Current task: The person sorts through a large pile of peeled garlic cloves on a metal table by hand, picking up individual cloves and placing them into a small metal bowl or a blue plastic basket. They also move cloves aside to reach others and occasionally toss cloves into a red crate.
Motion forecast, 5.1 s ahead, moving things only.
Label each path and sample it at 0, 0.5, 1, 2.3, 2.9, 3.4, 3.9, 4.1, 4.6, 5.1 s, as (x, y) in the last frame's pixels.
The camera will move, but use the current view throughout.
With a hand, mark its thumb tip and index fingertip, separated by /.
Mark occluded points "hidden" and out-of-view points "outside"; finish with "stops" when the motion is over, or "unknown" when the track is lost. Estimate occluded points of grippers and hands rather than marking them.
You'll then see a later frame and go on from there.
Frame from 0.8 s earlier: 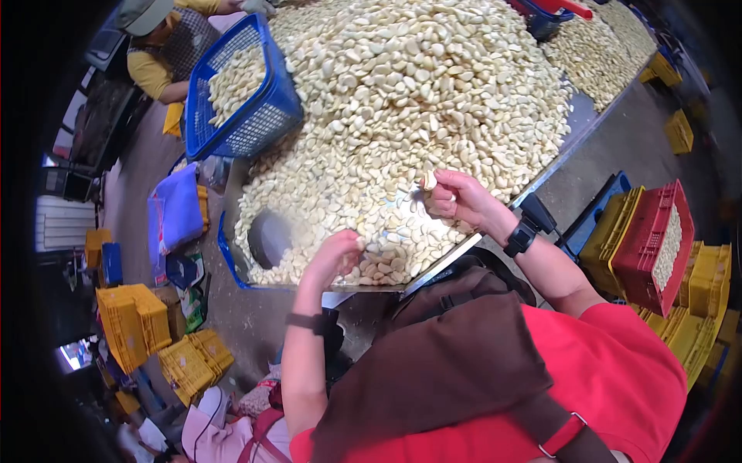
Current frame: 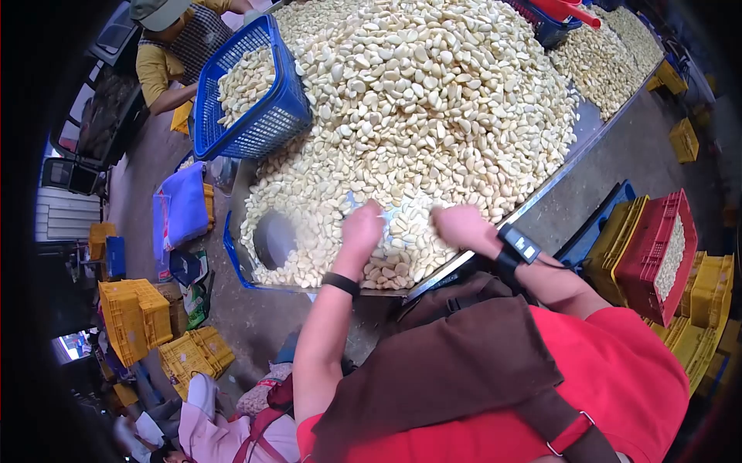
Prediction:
handful of peeled garlic cloves: hidden hidden (442, 180) hidden hidden (412, 176) hidden hidden hidden (522, 158)
left hand: (387, 219)/(381, 213) (364, 278)/(359, 275) (373, 194)/(371, 188) (376, 208)/(373, 206) (352, 198)/(357, 202) (379, 157)/(377, 143) (311, 199)/(306, 183) (323, 227)/(324, 213) (437, 164)/(440, 144) (318, 156)/(316, 151)
right hand: (443, 224)/(445, 222) (402, 204)/(402, 201) (426, 162)/(426, 171) (416, 181)/(413, 181) (416, 193)/(417, 195) (404, 170)/(403, 173) (381, 194)/(368, 176) (408, 163)/(395, 139) (435, 147)/(415, 153) (528, 137)/(515, 139)

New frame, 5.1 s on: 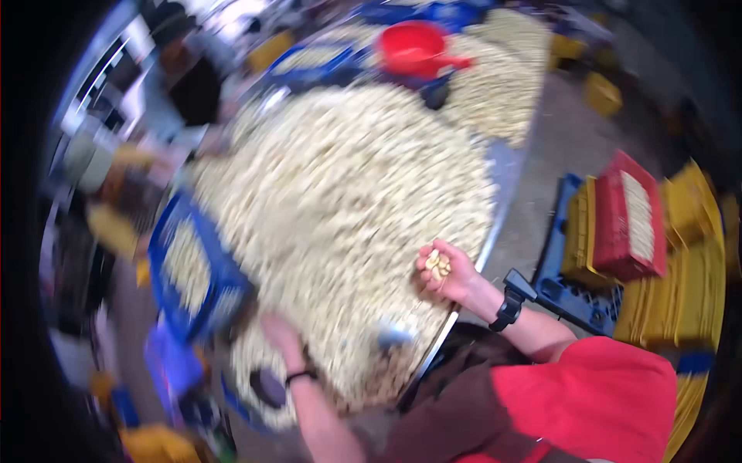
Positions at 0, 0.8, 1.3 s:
left hand: (275, 319)/(271, 314) (345, 328)/(335, 318) (342, 350)/(337, 337)
right hand: (435, 241)/(424, 251) (387, 270)/(391, 273) (348, 353)/(355, 344)

